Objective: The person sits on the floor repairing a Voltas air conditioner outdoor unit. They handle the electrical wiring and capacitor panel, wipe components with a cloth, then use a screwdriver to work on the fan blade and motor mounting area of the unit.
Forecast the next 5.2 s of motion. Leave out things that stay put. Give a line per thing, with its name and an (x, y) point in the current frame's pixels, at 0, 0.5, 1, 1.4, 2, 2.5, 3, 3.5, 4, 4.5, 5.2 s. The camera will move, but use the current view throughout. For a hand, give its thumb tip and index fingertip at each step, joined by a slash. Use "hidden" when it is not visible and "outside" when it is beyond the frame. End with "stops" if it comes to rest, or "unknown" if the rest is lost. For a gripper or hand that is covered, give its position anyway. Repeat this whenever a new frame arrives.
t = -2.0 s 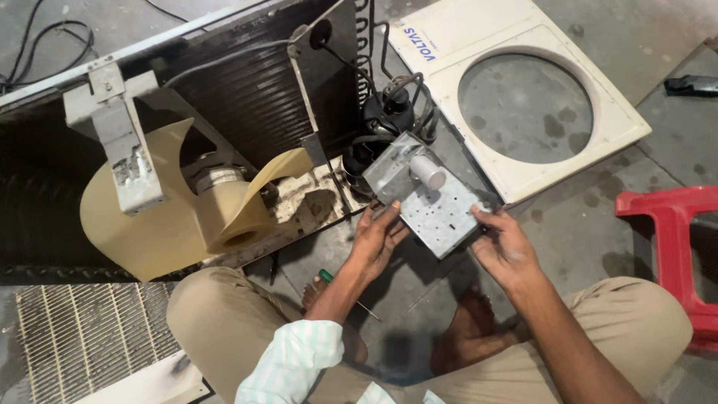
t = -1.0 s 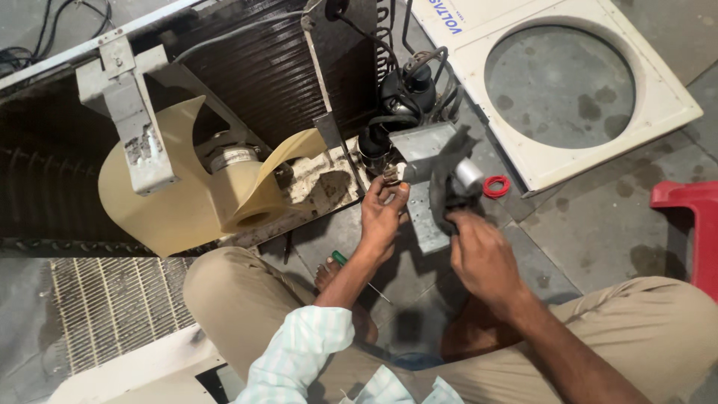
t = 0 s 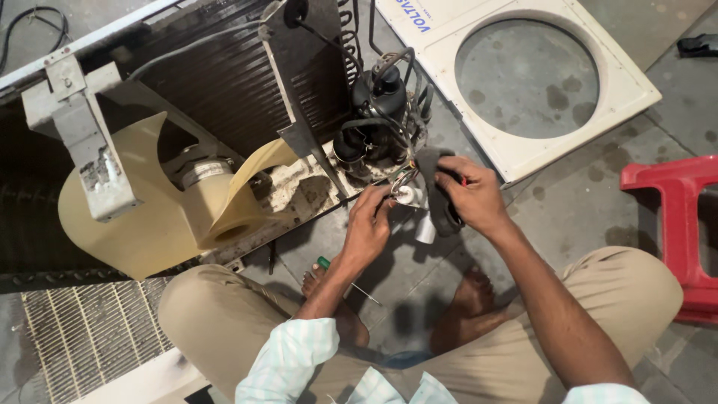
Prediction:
dark wiping cloth: (440, 189) (466, 172) (440, 176) (443, 182) (472, 174) (449, 168) (474, 180) (440, 183) (450, 193) (456, 202) (491, 173)
left hand: (389, 203)/(395, 187) (387, 201)/(391, 185) (387, 201)/(390, 185) (389, 202)/(390, 187) (381, 198)/(384, 183) (384, 198)/(387, 186) (380, 196)/(381, 182) (378, 213)/(393, 189) (384, 213)/(397, 189) (384, 207)/(390, 187) (385, 198)/(385, 184)
right hand: (436, 177)/(433, 163) (485, 154)/(485, 143) (431, 182)/(439, 161) (434, 175)/(436, 162) (481, 152)/(487, 143) (440, 175)/(444, 160) (476, 166)/(483, 152) (425, 185)/(426, 175) (446, 190)/(452, 181) (459, 169)/(465, 157) (506, 157)/(512, 141)

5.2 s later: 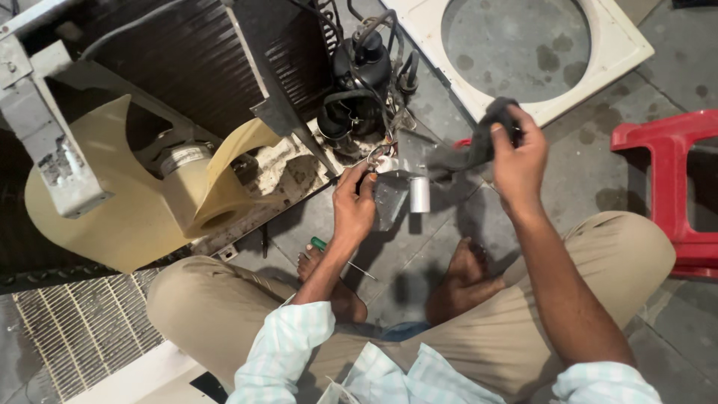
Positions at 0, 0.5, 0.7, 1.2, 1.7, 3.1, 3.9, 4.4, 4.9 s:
metal capacitor panel: (402, 177) (402, 175) (404, 174) (412, 165) (406, 157) (398, 169) stops
dark wiping cloth: (480, 141) (467, 139) (457, 149) (498, 146) (444, 189) (421, 181) (416, 186) stops
left hand: (373, 174)/(373, 160) (367, 172)/(368, 159) (369, 173)/(369, 159) (366, 173)/(367, 160) (362, 168)/(356, 151) (380, 177)/(383, 160) (383, 178)/(384, 169) (387, 180)/(386, 158) (393, 180)/(396, 171)
right hand: (495, 124)/(501, 107) (482, 129)/(477, 111) (461, 146)/(459, 126) (541, 107)/(524, 106) (437, 144)/(437, 139) (413, 178)/(417, 167) (409, 184)/(413, 173) stops

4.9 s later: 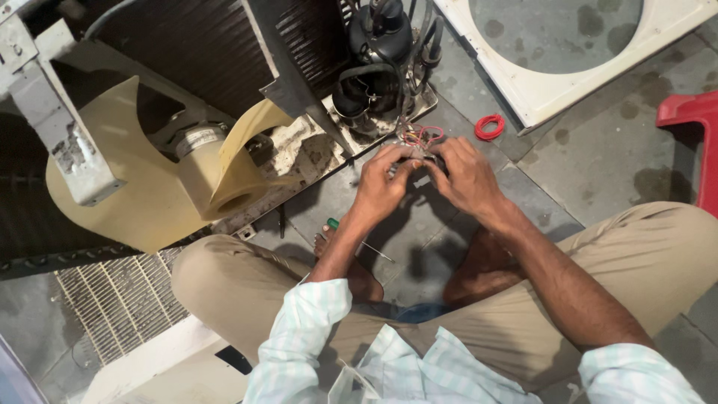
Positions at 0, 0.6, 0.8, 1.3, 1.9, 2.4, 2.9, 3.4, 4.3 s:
left hand: (412, 162)/(416, 153) (418, 167)/(418, 159) (408, 165)/(410, 158) (394, 166)/(405, 151) (399, 164)/(405, 155) (393, 168)/(404, 150) (416, 166)/(418, 158) (407, 165)/(414, 152) (384, 168)/(397, 149)
right hand: (426, 167)/(431, 153) (419, 177)/(428, 159) (415, 177)/(424, 160) (417, 174)/(425, 159) (418, 178)/(425, 162) (420, 173)/(429, 157) (419, 177)/(435, 162) stops

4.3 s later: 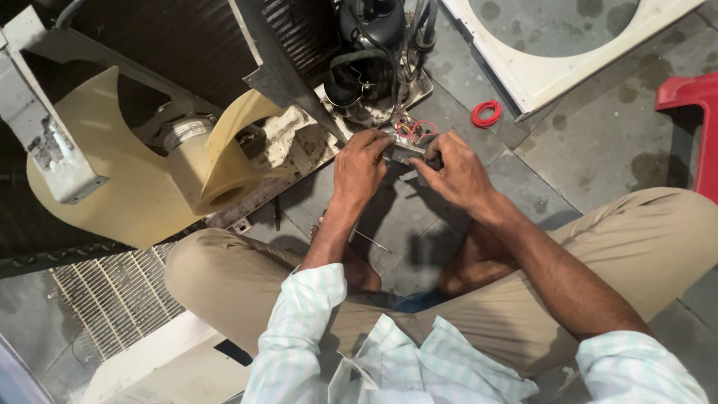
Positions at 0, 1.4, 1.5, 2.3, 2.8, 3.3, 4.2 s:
metal capacitor panel: (406, 150) (403, 150) (401, 149) (407, 147) (406, 149) (401, 145) (394, 139)
dark wiping cloth: (433, 158) (437, 153) (433, 151) (443, 149) (433, 152) (441, 160) outside
left hand: (378, 158)/(391, 138) (361, 156)/(375, 125) (362, 157)/(378, 130) (370, 144)/(377, 132) (376, 157)/(389, 138) (386, 153)/(391, 133) (399, 172)/(393, 136)
right hand: (416, 162)/(434, 154) (418, 160)/(437, 153) (417, 160)/(436, 154) (423, 157)/(445, 149) (413, 163)/(431, 143) (435, 160)/(442, 135) outside

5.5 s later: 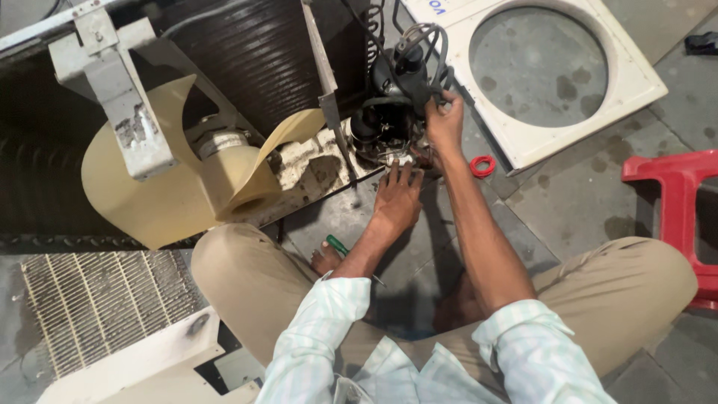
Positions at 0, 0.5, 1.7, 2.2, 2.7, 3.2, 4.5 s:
dark wiping cloth: (422, 94) (411, 132) (419, 85) (425, 88) (419, 110) (414, 130) (432, 141)
left hand: (418, 207)/(419, 171) (407, 210)/(404, 168) (409, 213)/(407, 181) stops
right hand: (426, 91)/(439, 84) (421, 141)/(431, 130) (440, 64)/(418, 72) (443, 65)/(429, 67) (431, 87)/(437, 80) (421, 120)/(438, 112) (423, 138)/(431, 126)

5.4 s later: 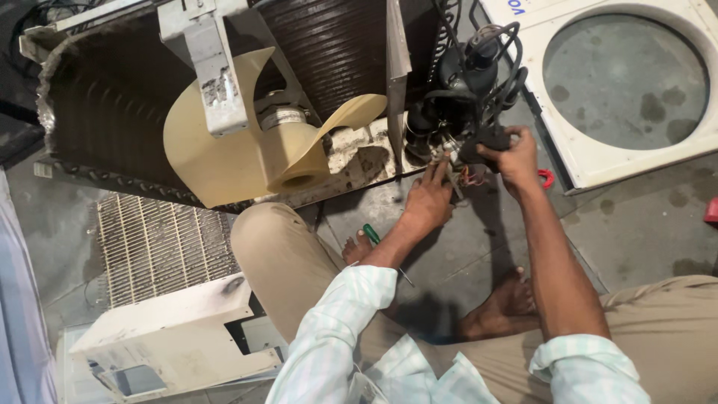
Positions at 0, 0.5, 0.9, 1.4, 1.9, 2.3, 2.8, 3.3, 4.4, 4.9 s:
dark wiping cloth: (486, 144) (488, 165) (454, 197) (354, 204) (362, 151) (356, 117) (345, 105) (293, 129) (281, 220) (340, 259)
yellowish plastic fan blade: (276, 141) (276, 141) (276, 141) (276, 141) (274, 140) (274, 138) (283, 137) (275, 129) (283, 140) (298, 152)
left hand: (449, 208)/(446, 189) (445, 215)/(446, 173) (446, 216)/(436, 176) (355, 233)/(339, 216) (323, 170)/(303, 131) (324, 122)/(335, 108) (282, 118)/(281, 119) (264, 114)/(266, 116) (247, 125)/(254, 131) (224, 146)/(223, 149)
right hand: (476, 144)/(501, 126) (488, 170)/(496, 152) (443, 193)/(450, 183) (353, 223)/(354, 200) (369, 149)/(373, 138) (346, 118)/(356, 103) (327, 125)/(339, 108) (294, 162)/(290, 147) (302, 234)/(288, 222) (373, 261)/(391, 259)

